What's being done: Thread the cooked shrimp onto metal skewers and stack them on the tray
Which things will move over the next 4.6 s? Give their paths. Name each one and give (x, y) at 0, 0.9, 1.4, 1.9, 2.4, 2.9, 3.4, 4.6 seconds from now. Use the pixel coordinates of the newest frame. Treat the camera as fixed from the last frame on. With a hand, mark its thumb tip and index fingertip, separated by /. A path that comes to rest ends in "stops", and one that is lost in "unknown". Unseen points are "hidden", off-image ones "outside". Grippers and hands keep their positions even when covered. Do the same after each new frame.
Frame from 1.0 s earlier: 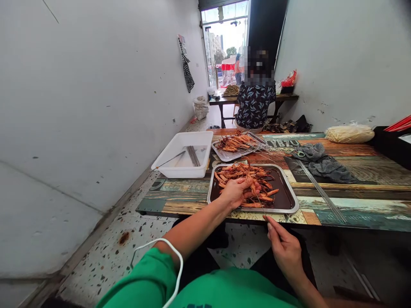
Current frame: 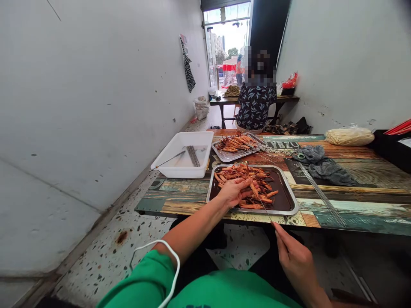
metal skewer: (268, 216) (266, 213) (274, 210) (291, 203) (293, 203) (297, 209) (304, 204) (315, 210)
cooked shrimp: (253, 187) (255, 191) (261, 185) (277, 185) (277, 185) (280, 188) (286, 182) (290, 185)
left hand: (251, 180)/(252, 182) (255, 183)/(255, 186) (256, 179)/(259, 183) (239, 179)/(241, 173) (234, 180)/(238, 172) stops
right hand: (275, 238)/(270, 223) (273, 228)/(267, 219) (279, 219)/(270, 214) (298, 212)/(286, 206) (294, 210)/(288, 203) (299, 213)/(292, 215) (311, 210)/(307, 212) (328, 225)/(315, 214)

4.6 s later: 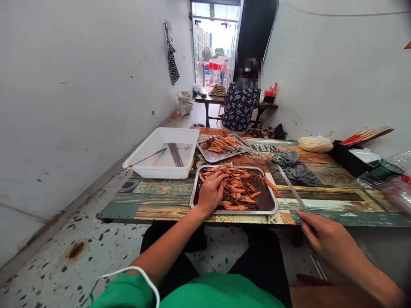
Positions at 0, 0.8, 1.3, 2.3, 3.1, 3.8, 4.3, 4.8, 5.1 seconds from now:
metal skewer: (293, 210) (257, 166) (236, 146) hidden hidden hidden hidden hidden hidden
cooked shrimp: (272, 187) (242, 153) (221, 141) hidden hidden hidden hidden hidden hidden
metal skewer: hidden hidden hidden hidden (300, 194) (295, 212) (288, 210) (282, 209) (271, 209)
cooked shrimp: hidden hidden hidden hidden hidden (213, 155) (226, 166) (226, 179) (225, 188)
bunch of bare metal skewers: (292, 188) (292, 188) (292, 188) (292, 188) (297, 189) (298, 195) stops
left hand: (223, 182)/(227, 175) (224, 184)/(230, 178) (223, 185)/(229, 179) (222, 179)/(227, 174) (211, 176)/(215, 173) (225, 165)/(223, 166) (232, 167)/(229, 170) unknown
right hand: (303, 223)/(293, 213) (265, 175)/(260, 172) (224, 155)/(224, 151) (298, 195)/(302, 194) (309, 215)/(304, 206) (297, 228)/(293, 221) unknown

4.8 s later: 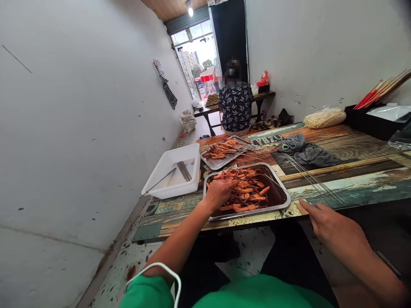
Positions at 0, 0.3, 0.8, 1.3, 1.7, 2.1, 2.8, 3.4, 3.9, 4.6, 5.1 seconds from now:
metal skewer: (294, 199) (280, 202) (254, 220) (255, 223) (256, 222) (259, 223) (260, 223) (263, 225) (266, 225) (262, 222) (262, 223)
cooked shrimp: (229, 182) (230, 191) (225, 191) (225, 190) (226, 190) (227, 190) (228, 189) (230, 189) (231, 190) stops
right hand: (312, 216)/(300, 207) (295, 221)/(287, 210) (273, 245)/(263, 230) (275, 250)/(265, 235) (278, 251)/(267, 234) (280, 251)/(268, 236) (283, 253)/(269, 237) (285, 254)/(273, 237) (285, 244)/(274, 238) (283, 251)/(270, 233) (281, 250)/(270, 234)

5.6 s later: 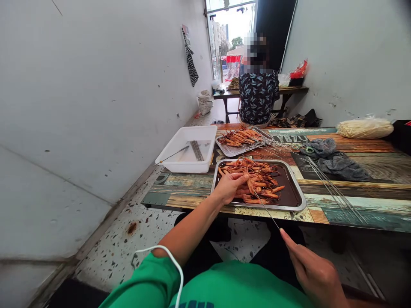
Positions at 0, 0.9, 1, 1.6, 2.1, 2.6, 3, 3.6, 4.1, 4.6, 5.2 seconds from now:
cooked shrimp: (250, 182) (253, 184) (253, 185) (256, 187) (257, 187) (259, 189) stops
left hand: (250, 175)/(250, 178) (253, 179)/(253, 181) (253, 179)/(252, 181) (255, 178)/(256, 181) (256, 177)/(256, 181) (259, 180)/(257, 183) (260, 181)/(256, 183) (258, 181)/(258, 184) stops
right hand: (291, 252)/(280, 231) (289, 250)/(280, 228) (289, 250)/(280, 229) (287, 244)/(280, 226) (289, 245)/(280, 226) (288, 243)/(281, 225) (292, 248)/(283, 230) (293, 252)/(285, 232) (291, 251)/(284, 231) (291, 241)/(277, 229) (288, 243)/(281, 228)

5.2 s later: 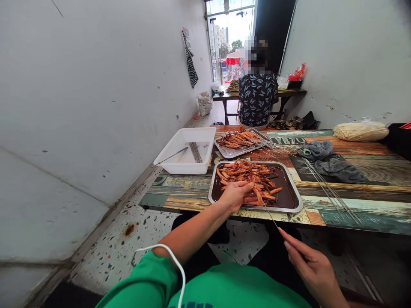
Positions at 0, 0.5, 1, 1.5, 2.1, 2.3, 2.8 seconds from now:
metal skewer: (274, 222) (272, 220) (270, 219) (302, 206) (299, 202) (303, 207) (300, 209)
cooked shrimp: (258, 193) (256, 191) (254, 189) (287, 180) (281, 180) (283, 183) (280, 182)
left hand: (256, 183)/(256, 188) (255, 182)/(255, 185) (252, 181)/(254, 184) (249, 179)/(251, 174) (246, 183)/(250, 175) (242, 182)/(246, 175) (241, 183)/(245, 176)
right hand: (285, 245)/(278, 230) (281, 241)/(274, 226) (279, 233)/(265, 223) (309, 221)/(303, 210) (308, 216)/(299, 206) (308, 216)/(300, 210) (305, 217)/(302, 217)

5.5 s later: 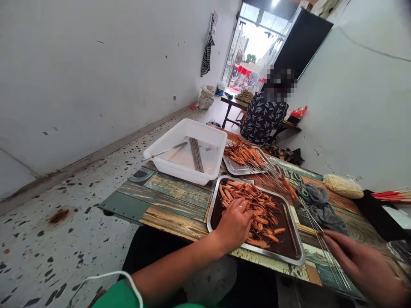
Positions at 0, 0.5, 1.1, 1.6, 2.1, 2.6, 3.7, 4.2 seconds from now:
metal skewer: hidden hidden hidden hidden (334, 250) (323, 304) (303, 302) hidden
cooked shrimp: hidden hidden hidden hidden hidden (280, 234) (270, 231) (258, 211)
bunch of bare metal skewers: (329, 250) (329, 250) (329, 250) (329, 250) (337, 245) (340, 253) stops
left hand: (252, 221)/(255, 213) (251, 220)/(255, 214) (248, 219)/(252, 212) (248, 221)/(254, 214) (259, 203)/(262, 199) (277, 242)/(272, 240) (274, 218)/(274, 218) (266, 198)/(259, 194)

